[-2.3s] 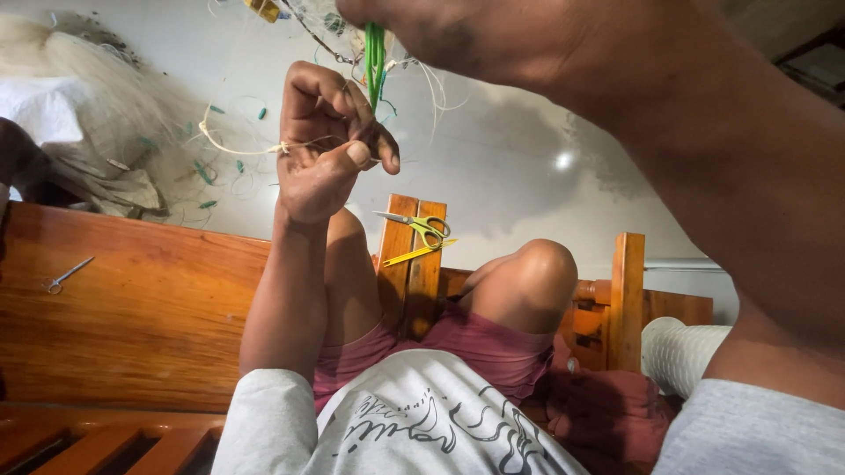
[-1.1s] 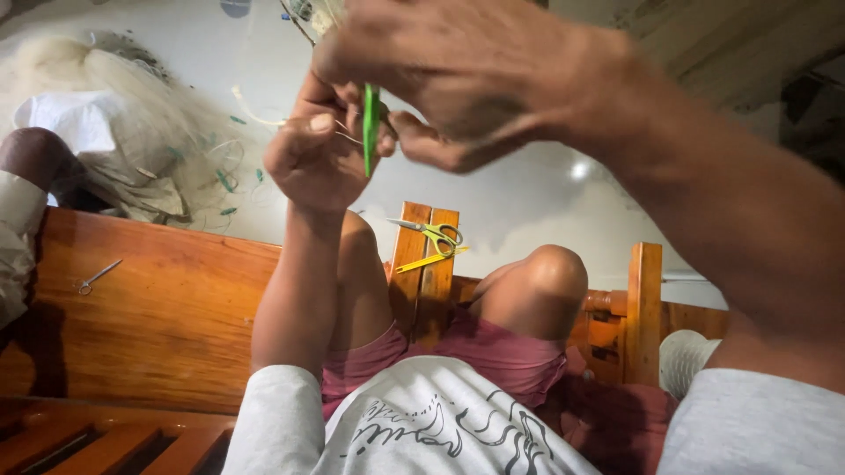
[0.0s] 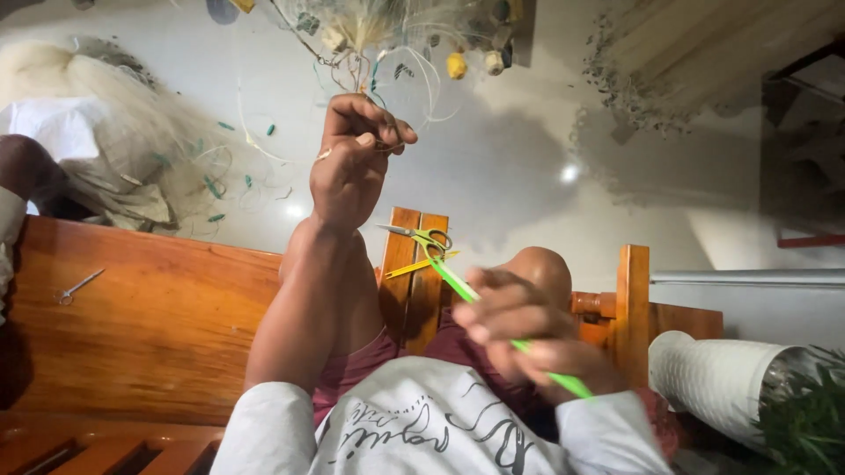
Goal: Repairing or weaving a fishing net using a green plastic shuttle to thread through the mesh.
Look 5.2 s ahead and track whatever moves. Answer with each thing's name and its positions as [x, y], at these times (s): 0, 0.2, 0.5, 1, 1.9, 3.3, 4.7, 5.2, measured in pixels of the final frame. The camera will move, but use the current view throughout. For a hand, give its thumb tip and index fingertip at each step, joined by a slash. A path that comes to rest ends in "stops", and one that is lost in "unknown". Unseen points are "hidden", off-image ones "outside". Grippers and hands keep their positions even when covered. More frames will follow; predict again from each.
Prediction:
green plastic netting shuttle: [502, 323] [552, 355] [517, 218] [466, 167] [507, 223] [463, 123] [475, 135] [686, 264]
fishing net with white edge cord: [325, 154] [331, 161] [342, 164] [338, 168] [331, 167] [342, 168] [375, 165] [358, 153]
left hand: [371, 143]/[374, 122] [375, 144]/[380, 124] [384, 142]/[378, 115] [379, 147]/[368, 117] [376, 146]/[363, 128] [390, 139]/[379, 129] [413, 139]/[411, 131] [405, 123]/[394, 117]
right hand: [491, 350]/[525, 352] [608, 399]/[591, 375] [515, 229]/[501, 212] [474, 181]/[460, 150] [474, 214]/[466, 200] [467, 128]/[465, 102] [487, 134]/[506, 102] [836, 343]/[778, 332]

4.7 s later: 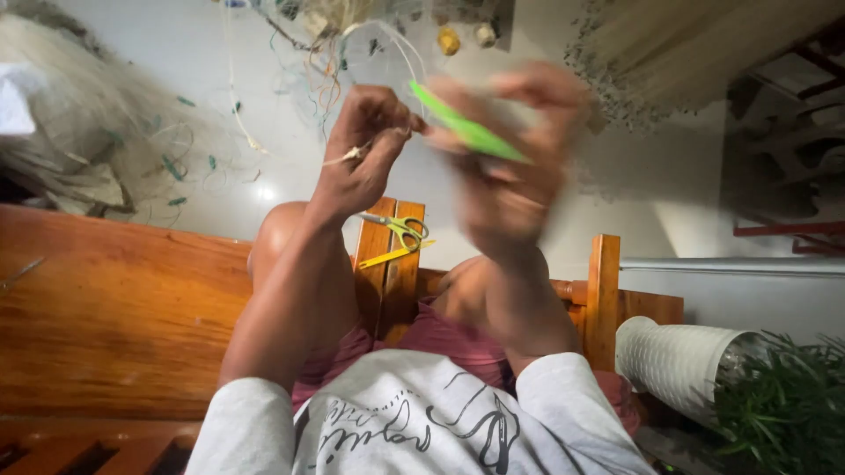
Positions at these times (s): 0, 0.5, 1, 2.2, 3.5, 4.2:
green plastic netting shuttle: [469, 128] [684, 271] [657, 257] [479, 123] [700, 199] [674, 365]
fishing net with white edge cord: [354, 154] [335, 141] [333, 145] [338, 161] [360, 152] [358, 156]
left hand: [396, 126]/[395, 117] [389, 109]/[377, 102] [399, 127]/[373, 104] [405, 141]/[377, 122] [422, 134]/[401, 119] [430, 127]/[394, 101]
right hand: [482, 127]/[506, 93] [837, 361]/[775, 345] [596, 252]/[606, 274] [449, 114]/[455, 94] [835, 280]/[796, 223] [759, 420]/[762, 386]

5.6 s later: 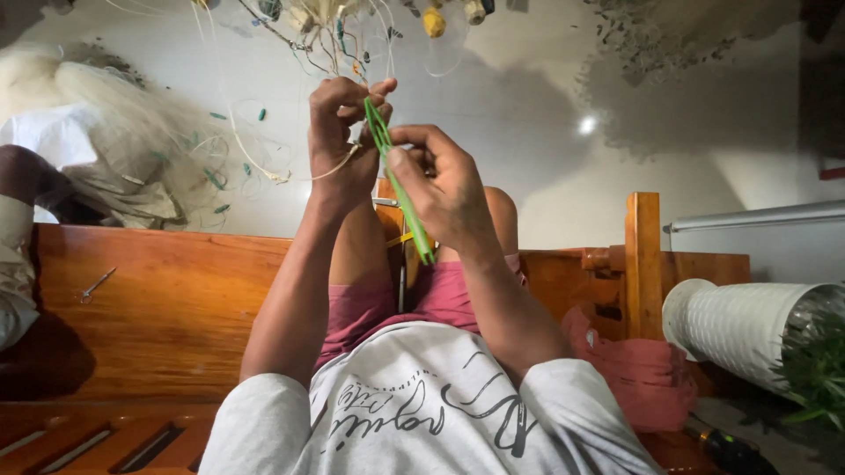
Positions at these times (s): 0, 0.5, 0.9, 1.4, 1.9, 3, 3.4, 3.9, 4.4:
green plastic netting shuttle: [399, 182] [382, 154] [393, 139] [412, 118] [430, 96] [709, 371] [452, 267] [388, 289] [405, 297]
fishing net with white edge cord: [354, 148] [355, 131] [366, 122] [376, 128] [382, 121] [331, 128] [328, 147] [313, 165] [324, 175]
left hand: [382, 109]/[359, 100] [396, 118]/[367, 90] [393, 92]/[380, 82] [397, 89]/[398, 85] [387, 91]/[415, 87] [367, 103]/[328, 95] [366, 119]/[328, 107] [363, 138]/[321, 114] [371, 154]/[334, 133]
right hand: [394, 156]/[390, 141] [386, 119]/[392, 114] [401, 119]/[411, 117] [424, 96]/[440, 76] [427, 40]/[412, 29] [758, 404]/[739, 387] [433, 256]/[424, 227] [369, 289]/[346, 275] [388, 294]/[366, 278]

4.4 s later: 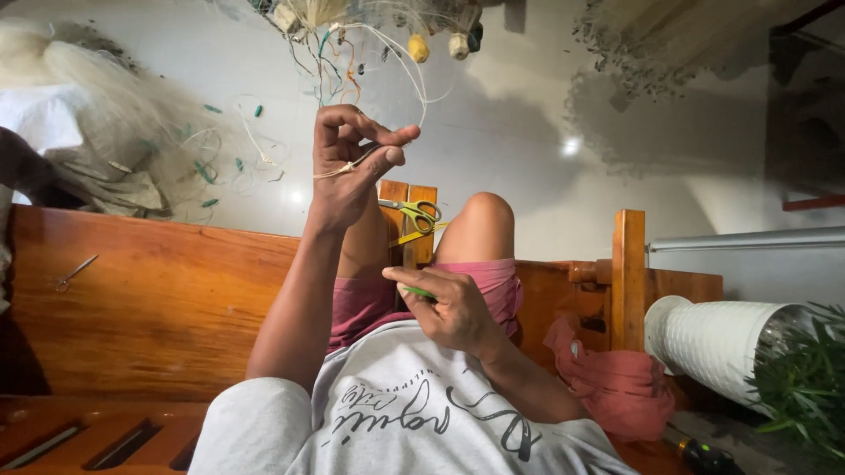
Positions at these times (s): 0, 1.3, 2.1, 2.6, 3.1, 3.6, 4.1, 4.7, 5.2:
green plastic netting shuttle: [419, 292] [530, 89] [447, 83] [803, 159] [552, 265] [480, 279] [412, 274] [468, 141] [474, 92]
fishing net with white edge cord: [347, 168] [353, 144] [380, 129] [404, 119] [406, 131] [407, 144] [420, 155] [406, 145] [427, 148]
left hand: [395, 151]/[361, 128] [385, 92]/[405, 111] [422, 87]/[428, 98] [440, 80]/[452, 99] [438, 96]/[450, 113] [451, 119]/[448, 116] [457, 152]/[431, 119] [415, 115]/[436, 125] [457, 125]/[455, 134]
right hand: [402, 288]/[382, 271] [466, 92]/[463, 74] [445, 99]/[447, 52] [808, 171]/[782, 127] [532, 265]/[532, 247] [443, 267]/[431, 257] [387, 298]/[387, 247] [484, 156]/[478, 153] [477, 115]/[493, 83]

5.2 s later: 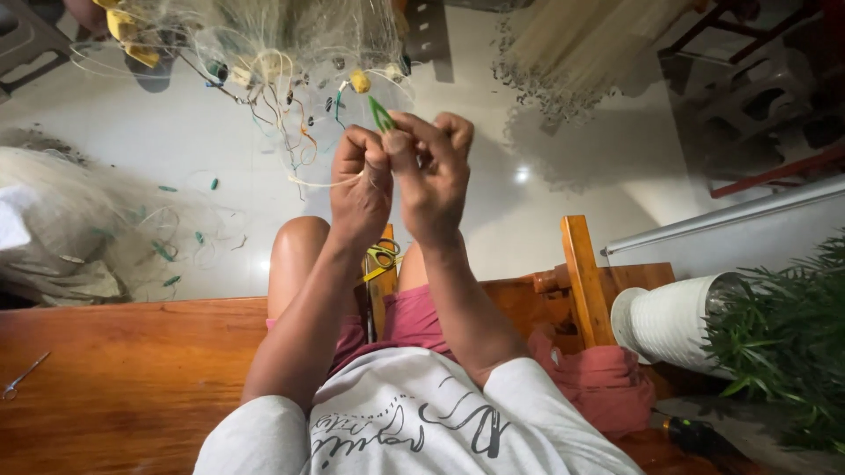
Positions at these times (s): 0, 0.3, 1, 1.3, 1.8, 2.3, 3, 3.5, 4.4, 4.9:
green plastic netting shuttle: [385, 123] [530, 188] [400, 252] [427, 182] [444, 222] [469, 266] [412, 247] [409, 268] [323, 219] [403, 116]
fishing net with white edge cord: [359, 175] [359, 189] [359, 200] [361, 190] [356, 168] [346, 150] [349, 153] [345, 155] [343, 181] [298, 153]
left hand: [379, 152]/[382, 161] [410, 182]/[375, 164] [410, 188]/[372, 165] [405, 175]/[375, 159] [375, 169]/[371, 158] [357, 154]/[364, 148] [362, 156]/[366, 153] [358, 157]/[364, 156] [356, 170]/[359, 176] [314, 158]/[327, 159]
right hand: [393, 140]/[399, 113] [529, 191]/[538, 187] [399, 240]/[391, 224] [427, 199]/[429, 176] [438, 233]/[436, 215] [477, 266]/[473, 267] [378, 275]/[364, 233] [383, 285]/[362, 256] [308, 233]/[286, 205] [374, 128]/[367, 110]

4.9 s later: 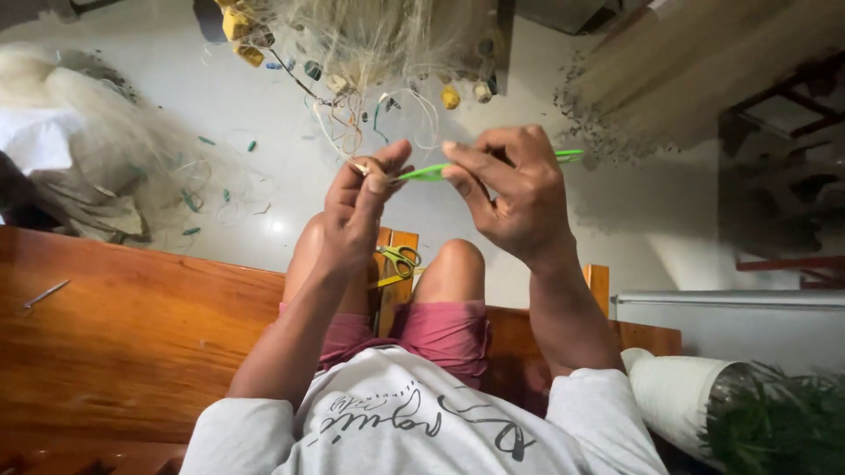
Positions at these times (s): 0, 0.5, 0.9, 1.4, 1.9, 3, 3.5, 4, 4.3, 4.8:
green plastic netting shuttle: [482, 165] [461, 164] [465, 183] [482, 239] [456, 249] [547, 177] [607, 138] [634, 147] [592, 138] [439, 255]
fishing net with white edge cord: [363, 169] [388, 166] [427, 146] [429, 166] [413, 178] [420, 156] [489, 165] [509, 187] [503, 187] [427, 181]
left hand: [378, 177]/[389, 180] [405, 179]/[413, 177] [445, 162]/[458, 143] [440, 171]/[447, 174] [425, 180]/[425, 182] [428, 159]/[430, 154] [503, 171]/[502, 166] [524, 187]/[521, 183] [519, 189]/[512, 184] [508, 213]/[498, 186]
right hand: [450, 170]/[447, 150] [443, 169]/[450, 148] [453, 193]/[461, 159] [471, 244]/[459, 236] [433, 253]/[433, 278] [535, 152]/[528, 149] [597, 157]/[569, 151] [572, 137]/[597, 138] [534, 142]/[559, 133] [434, 220]/[429, 199]

